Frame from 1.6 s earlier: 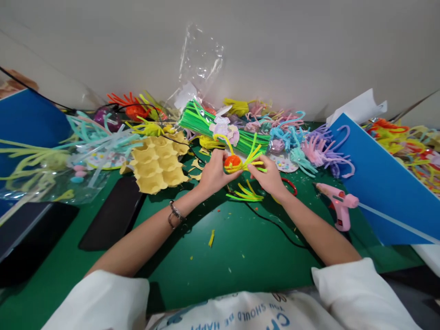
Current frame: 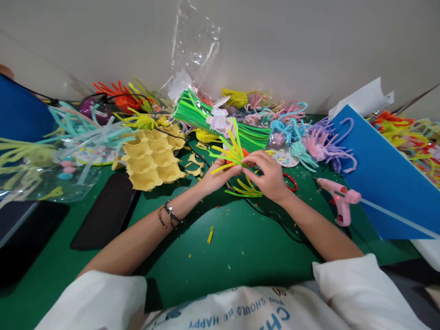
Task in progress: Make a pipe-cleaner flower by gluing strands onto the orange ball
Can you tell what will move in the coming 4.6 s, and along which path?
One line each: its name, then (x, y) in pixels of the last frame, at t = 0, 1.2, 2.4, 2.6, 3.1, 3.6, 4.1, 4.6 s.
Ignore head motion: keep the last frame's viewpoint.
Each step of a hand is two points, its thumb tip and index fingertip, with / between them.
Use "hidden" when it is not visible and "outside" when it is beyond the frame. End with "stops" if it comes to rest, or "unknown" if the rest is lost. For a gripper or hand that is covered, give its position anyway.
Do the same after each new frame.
orange pipe-cleaner ball with yellow stem: (239, 159) (234, 162) (225, 149) (231, 154) (234, 156) (236, 159) stops
yellow-green pipe-cleaner fan: (231, 151) (243, 149) (237, 227) stops
pink hot glue gun: (341, 196) (341, 196) (341, 196) (339, 193) (324, 166) (301, 157) (296, 159) (297, 157)
left hand: (246, 168)/(240, 170) (242, 163)/(240, 152) (234, 159)/(223, 142) (240, 166)/(228, 145) (245, 168)/(236, 149) (249, 173)/(239, 148) (251, 173)/(242, 152) (252, 172)/(243, 154)
right hand: (242, 167)/(241, 165) (243, 167)/(247, 163) (311, 217)/(325, 236) (334, 210)/(349, 221) (309, 180)/(316, 182) (289, 172)/(303, 181) (292, 176)/(302, 179) (291, 174)/(302, 176)

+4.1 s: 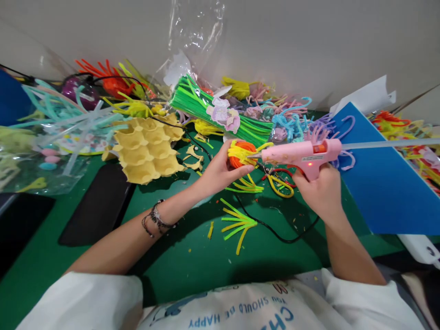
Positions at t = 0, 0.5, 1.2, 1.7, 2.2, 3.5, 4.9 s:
orange pipe-cleaner ball with yellow stem: (241, 154) (242, 155) (242, 155) (238, 153) (235, 148) (243, 156) (236, 161)
yellow-green pipe-cleaner fan: (239, 223) (239, 223) (239, 223) (239, 223) (239, 223) (264, 141) (250, 148)
pink hot glue gun: (306, 155) (308, 153) (310, 159) (335, 181) (335, 188) stops
left hand: (257, 168)/(246, 146) (258, 168)/(247, 148) (258, 166)/(247, 154) (251, 161)/(242, 154) (246, 157)/(240, 148) (251, 166)/(249, 151) (254, 169)/(248, 157)
right hand: (295, 172)/(306, 175) (295, 170)/(307, 173) (302, 171)/(301, 165) (329, 187)/(330, 182) (334, 205)/(347, 204) (256, 148)/(258, 145) (248, 154)/(256, 156)

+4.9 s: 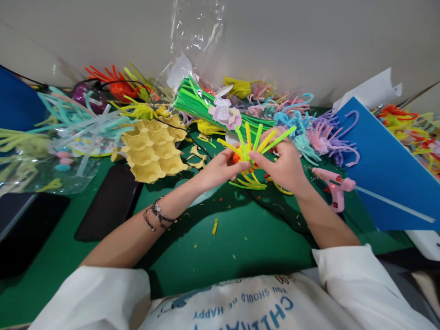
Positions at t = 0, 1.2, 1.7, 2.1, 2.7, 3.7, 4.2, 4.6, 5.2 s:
orange pipe-cleaner ball with yellow stem: (239, 159) (238, 149) (225, 132) (218, 131) (202, 132) (203, 140) (224, 137) (221, 134) (215, 119)
yellow-green pipe-cleaner fan: (252, 146) (237, 133) (216, 112) (208, 108) (193, 96) (181, 105) (217, 110) (218, 110) (220, 90)
pink hot glue gun: (335, 184) (335, 184) (335, 184) (335, 184) (335, 184) (335, 184) (336, 182) (331, 172) (311, 132)
left hand: (256, 166)/(250, 155) (245, 153)/(241, 144) (227, 133)/(221, 132) (213, 123)/(218, 128) (188, 119)/(216, 128) (187, 127)/(222, 128) (215, 120)/(231, 138) (227, 140)/(229, 137) (199, 108)/(228, 122)
right hand: (250, 152)/(258, 154) (260, 146)/(260, 143) (256, 150)/(259, 136) (258, 152)/(260, 134) (264, 156)/(271, 126) unknown

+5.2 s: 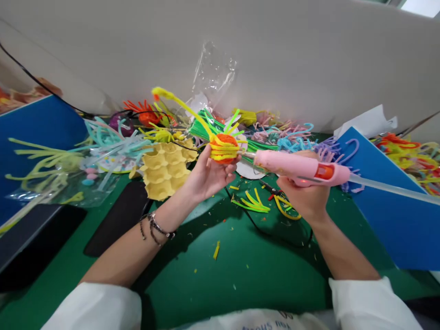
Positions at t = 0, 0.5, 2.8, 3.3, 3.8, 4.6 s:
orange pipe-cleaner ball with yellow stem: (224, 148) (229, 152) (220, 151) (225, 153) (222, 150) (241, 160)
yellow-green pipe-cleaner fan: (230, 126) (235, 129) (228, 125) (226, 130) (223, 123) (248, 134)
yellow-green pipe-cleaner fan: (252, 203) (252, 203) (252, 203) (249, 196) (264, 167) (276, 155)
pink hot glue gun: (302, 169) (292, 170) (345, 210) stops
left hand: (212, 138)/(235, 150) (217, 141)/(236, 158) (210, 151)/(229, 154) (230, 163)/(225, 148) (222, 156)/(215, 134) (234, 163)/(242, 164)
right hand: (282, 173)/(286, 168) (282, 172)/(283, 170) (332, 237)/(335, 229) (260, 207)/(259, 198) (263, 176)/(266, 177) (255, 166)/(253, 166)

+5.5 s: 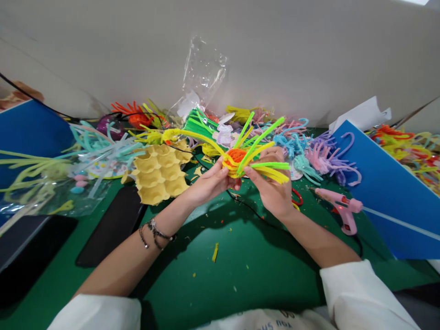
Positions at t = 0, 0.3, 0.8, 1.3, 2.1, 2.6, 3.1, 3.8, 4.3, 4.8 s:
orange pipe-cleaner ball with yellow stem: (236, 162) (233, 164) (232, 165) (229, 162) (225, 160) (225, 160) (225, 158) (219, 158) (215, 159) (220, 170)
yellow-green pipe-cleaner fan: (244, 134) (246, 137) (250, 138) (249, 138) (248, 139) (250, 142) (250, 142) (243, 142) (240, 142) (242, 148)
yellow-green pipe-cleaner fan: (262, 157) (259, 162) (255, 165) (253, 162) (250, 159) (250, 162) (250, 163) (248, 167) (245, 170) (248, 180)
left hand: (231, 168)/(238, 160) (235, 179)/(242, 164) (240, 176)/(238, 160) (234, 167)/(234, 155) (228, 165)/(228, 159) (225, 166)/(230, 167) (225, 164)/(228, 163) (227, 163)/(219, 154) (226, 167)/(215, 154) (234, 188)/(215, 156)
right hand: (248, 166)/(248, 170) (243, 168)/(250, 170) (236, 173)/(242, 178) (239, 169)/(238, 168) (243, 169)/(249, 168) (241, 172)/(239, 165) (241, 175)/(242, 167) (249, 172)/(258, 149) (261, 164)/(270, 148) (257, 183)/(261, 154)

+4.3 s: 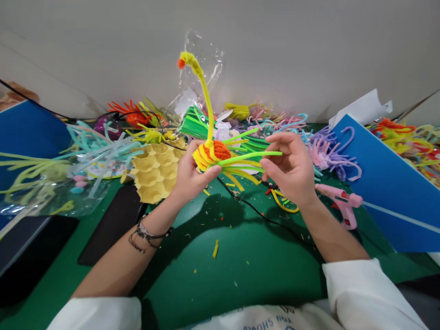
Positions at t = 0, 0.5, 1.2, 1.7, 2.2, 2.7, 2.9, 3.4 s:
orange pipe-cleaner ball with yellow stem: (212, 156) (218, 168) (226, 176) (228, 163) (220, 156) (224, 159) (224, 161) (219, 171)
yellow-green pipe-cleaner fan: (237, 138) (240, 144) (239, 150) (243, 137) (223, 133) (211, 131) (208, 136) (207, 171)
yellow-green pipe-cleaner fan: (242, 166) (247, 177) (251, 184) (257, 174) (232, 144) (228, 141) (230, 140) (233, 173)
left hand: (223, 164)/(213, 151) (232, 185)/(213, 153) (233, 193)/(224, 163) (233, 177)/(228, 146) (226, 156)/(224, 161) (223, 154)/(229, 157) (220, 152)/(229, 155) (223, 144)/(208, 148)
right hand: (258, 160)/(267, 144) (254, 179)/(258, 149) (249, 188)/(244, 185) (257, 176)/(255, 177) (270, 147)/(266, 147) (246, 183)/(245, 183) (245, 183)/(244, 183) (247, 165)/(252, 148)

